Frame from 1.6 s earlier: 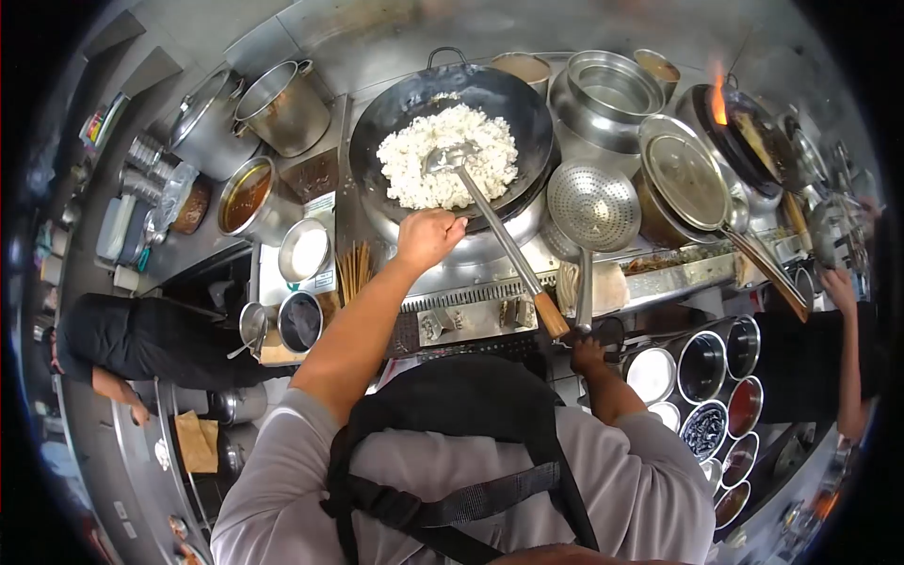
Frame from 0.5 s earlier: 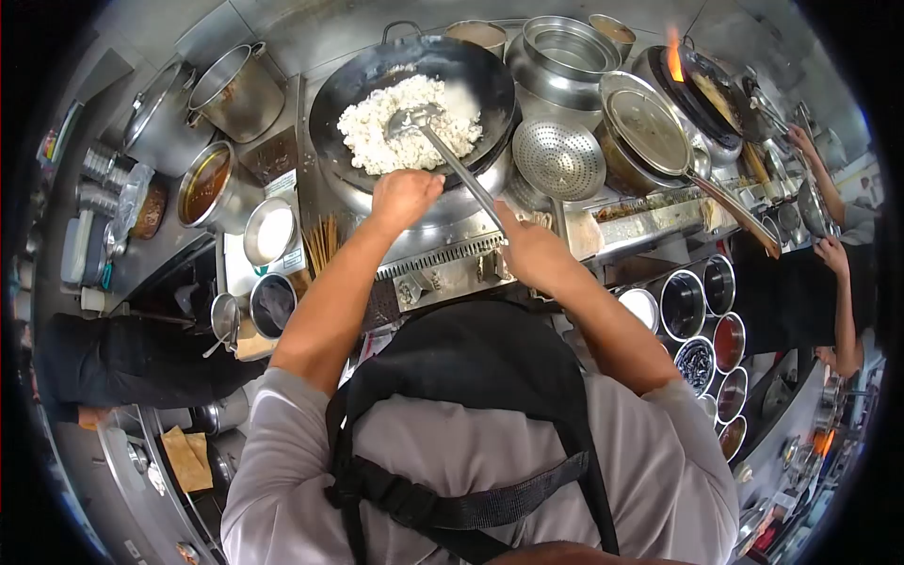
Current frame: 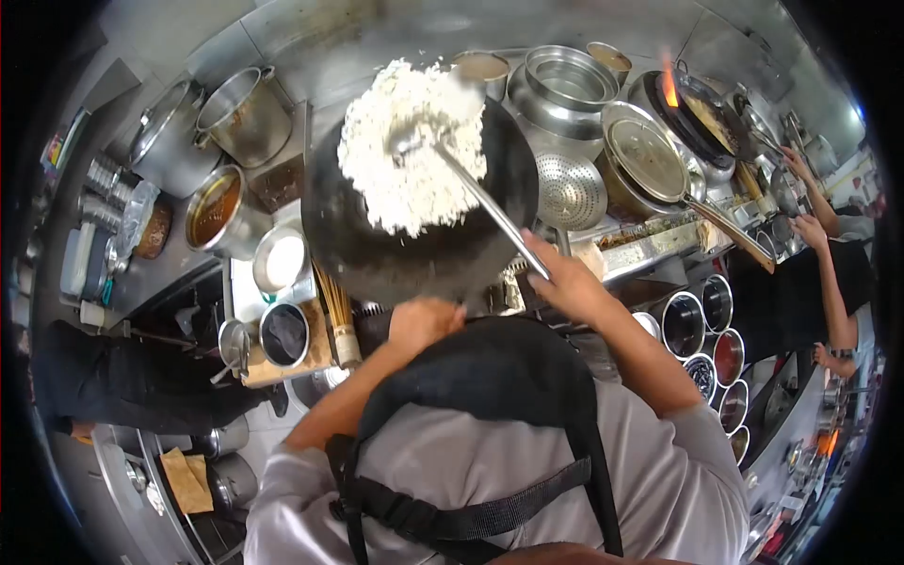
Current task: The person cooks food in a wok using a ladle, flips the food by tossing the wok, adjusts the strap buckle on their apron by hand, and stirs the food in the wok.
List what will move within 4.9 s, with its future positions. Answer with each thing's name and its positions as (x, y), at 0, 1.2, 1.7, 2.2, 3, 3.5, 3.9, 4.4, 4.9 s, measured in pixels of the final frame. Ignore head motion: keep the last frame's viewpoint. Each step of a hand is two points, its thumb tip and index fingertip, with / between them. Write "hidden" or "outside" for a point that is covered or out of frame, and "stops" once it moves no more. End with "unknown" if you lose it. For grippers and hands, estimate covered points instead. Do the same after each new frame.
black wok: (420, 198) (410, 147) (410, 147) (410, 147) (410, 147) (405, 149) (410, 144) (416, 145) (419, 147)
steel ladle with wooden handle: (477, 194) (506, 123) (442, 67) (396, 76) (491, 100) (388, 97) (487, 72) (484, 189) (501, 208)
left hand: (464, 312)/(442, 322) (421, 347)/(419, 337) (414, 457)/(412, 459) (415, 448)/(415, 452) (430, 245)/(419, 235) (449, 217)/(437, 220) (447, 213)/(435, 220) stops
right hand: (535, 281)/(528, 235) (565, 61)/(567, 78) outside outside outside/(525, 2) (328, 37)/(348, 44) outside (537, 233)/(507, 212) (531, 302)/(534, 260)

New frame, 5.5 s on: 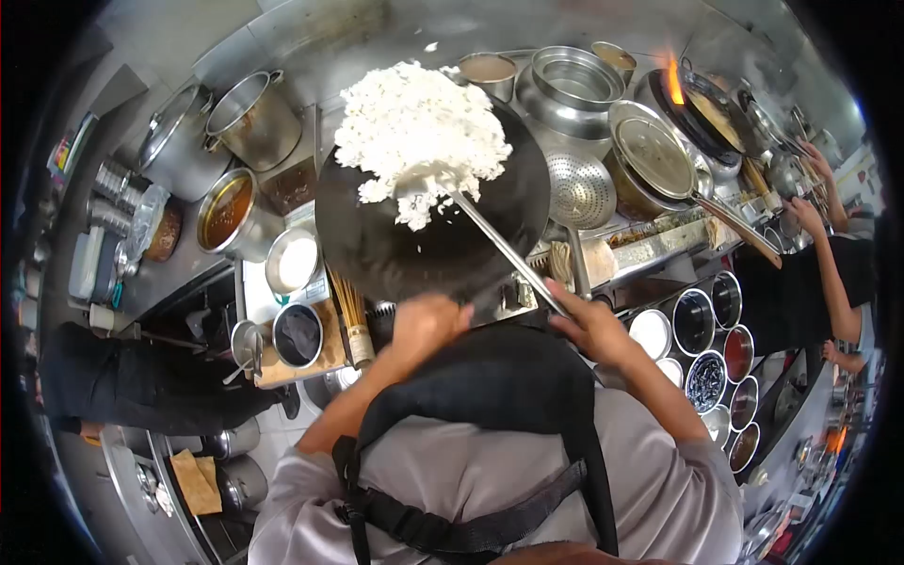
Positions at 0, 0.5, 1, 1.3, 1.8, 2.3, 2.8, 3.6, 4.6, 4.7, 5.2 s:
black wok: (431, 198) (432, 167) (430, 157) (428, 154) (427, 151) stops
steel ladle with wooden handle: (499, 240) (503, 233) (533, 226) (510, 189) (480, 196) (488, 187) (506, 175) (470, 193) (515, 172) (527, 170) (528, 173)
left hand: (471, 305)/(447, 315) (482, 275)/(460, 286) (466, 225)/(446, 238) (464, 209)/(444, 222) (464, 210)/(443, 222) stops
right hand: (559, 319)/(550, 280) (554, 307)/(549, 267) (579, 314)/(573, 274) (515, 239)/(522, 214) (507, 247)/(501, 229) (516, 228)/(509, 215) (540, 215)/(529, 200) (510, 242)/(500, 227) (546, 211)/(540, 198) (564, 215)/(554, 203) (554, 216)/(550, 200)

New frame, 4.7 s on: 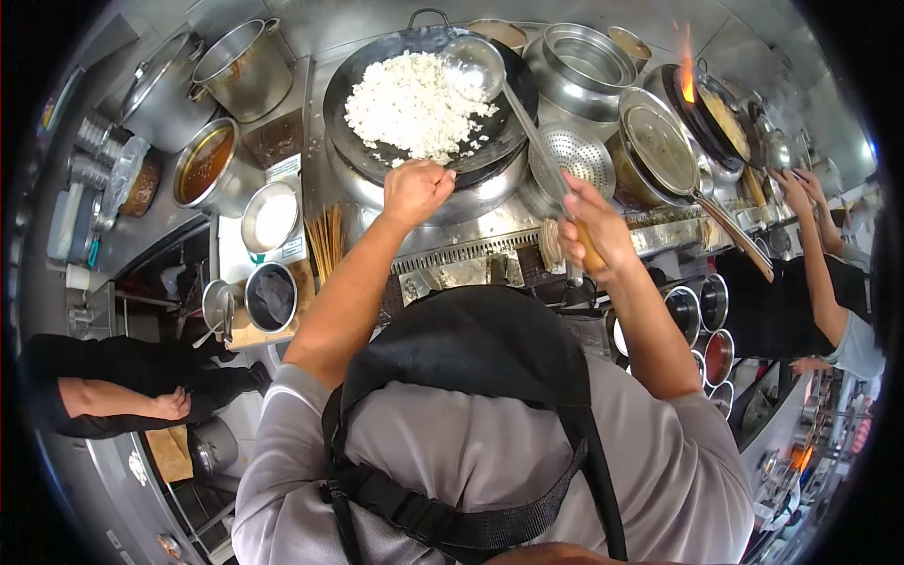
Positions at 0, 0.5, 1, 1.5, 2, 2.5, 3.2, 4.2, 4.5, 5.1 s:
black wok: (431, 103) (429, 105) (429, 104) (431, 104) (426, 104) (428, 101) (429, 100) (433, 122) (437, 120) (430, 114)
steel ladle with wooden handle: (535, 141) (535, 145) (526, 140) (514, 165) (476, 183) (440, 145) (446, 103) (513, 235) (529, 222) (507, 238)
left hand: (453, 175)/(435, 189) (452, 174)/(433, 188) (451, 175)/(432, 188) (452, 174)/(434, 186) (452, 175)/(433, 187) (448, 176)/(433, 187) (452, 176)/(430, 187) (467, 203)/(437, 215) (472, 214)/(444, 224) (462, 198)/(436, 209)
right hand: (570, 195)/(559, 181) (559, 194)/(554, 177) (557, 176)/(549, 167) (570, 223)/(550, 207) (522, 216)/(507, 205) (477, 207)/(471, 184) (467, 151)/(468, 129) (573, 326)/(570, 288) (583, 297)/(573, 260) (560, 328)/(558, 286)

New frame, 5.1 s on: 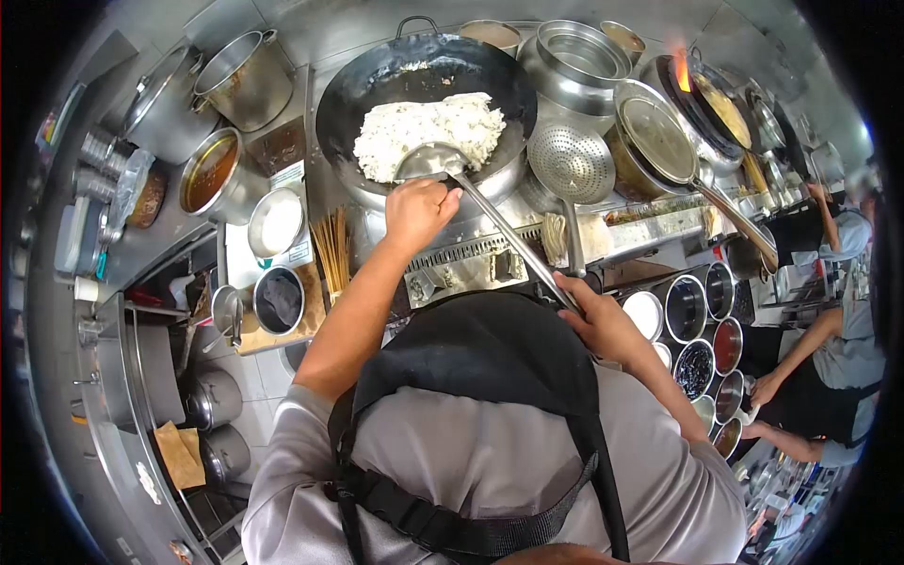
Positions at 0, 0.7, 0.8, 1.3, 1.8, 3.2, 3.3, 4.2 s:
black wok: (427, 114) (425, 108) (424, 107) (425, 106) (424, 103) (431, 143) (427, 118) (422, 107)
steel ladle with wooden handle: (507, 232) (481, 145) (513, 126) (470, 136) (467, 99) (522, 176) (533, 149) (552, 128)
left hand: (462, 194)/(436, 206) (454, 174)/(433, 187) (453, 173)/(433, 186) (454, 172)/(433, 185) (453, 174)/(434, 186) (461, 242)/(434, 254) (457, 198)/(428, 212) (453, 173)/(432, 185)
right hand: (564, 318)/(560, 277) (505, 198)/(502, 176) (531, 195)/(531, 171) (493, 177)/(493, 168) (476, 130)/(476, 118) (566, 275)/(568, 237) (582, 275)/(585, 236) (599, 211)/(594, 184)

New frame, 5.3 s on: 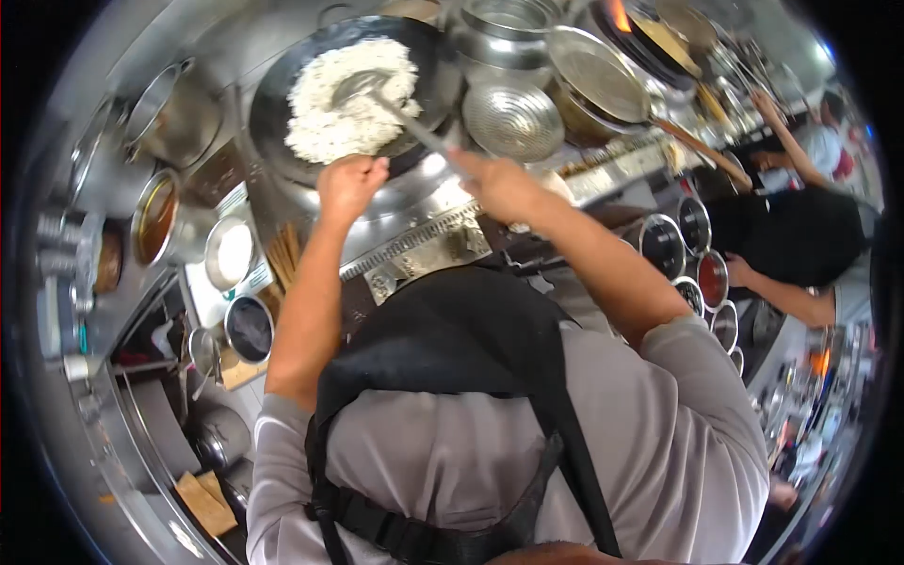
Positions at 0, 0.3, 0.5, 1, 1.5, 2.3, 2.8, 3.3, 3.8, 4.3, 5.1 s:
black wok: (356, 99) (359, 100) (358, 100) (353, 97) (352, 98) (353, 99) (352, 98) (359, 143) (359, 150) (358, 144) (353, 98)
steel ladle with wooden handle: (421, 133) (418, 166) (418, 166) (417, 137) (363, 80) (393, 80) (423, 132) (427, 137) (428, 145) (440, 141) (438, 144)
left hand: (387, 162)/(366, 180) (385, 161)/(363, 178) (385, 162)/(363, 179) (385, 160)/(367, 180) (384, 162)/(368, 179) (385, 161)/(367, 180) (386, 160)/(369, 180) (420, 245)/(398, 263) (421, 257)/(401, 271) (414, 257)/(391, 270) (386, 164)/(370, 174)
right hand: (463, 185)/(455, 152) (553, 228)/(559, 212) (532, 211)/(542, 203) (465, 209)/(458, 169) (389, 116)/(389, 108) (425, 118)/(426, 105) (481, 200)/(473, 175) (490, 202)/(480, 163) (491, 220)/(485, 181) (517, 224)/(505, 187) (501, 207)/(496, 185)

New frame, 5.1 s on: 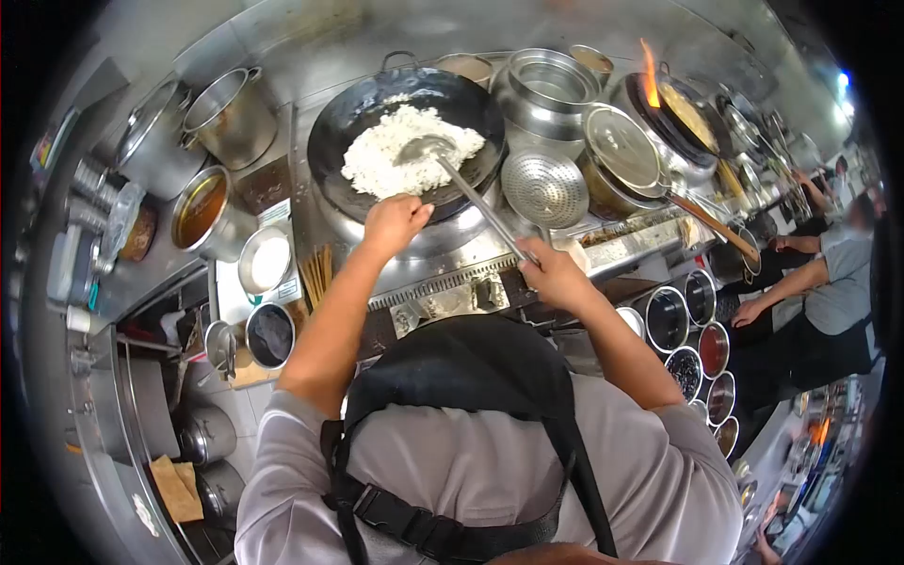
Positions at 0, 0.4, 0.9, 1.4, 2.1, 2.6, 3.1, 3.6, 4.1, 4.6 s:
left hand: (430, 210)/(414, 217) (572, 535)/(591, 497) (607, 420)/(599, 407) outside/(521, 526) outside/(510, 564) (624, 478)/(611, 471) (503, 506)/(489, 500) (482, 520)/(463, 510) (465, 545)/(441, 528) (499, 454)/(494, 436)

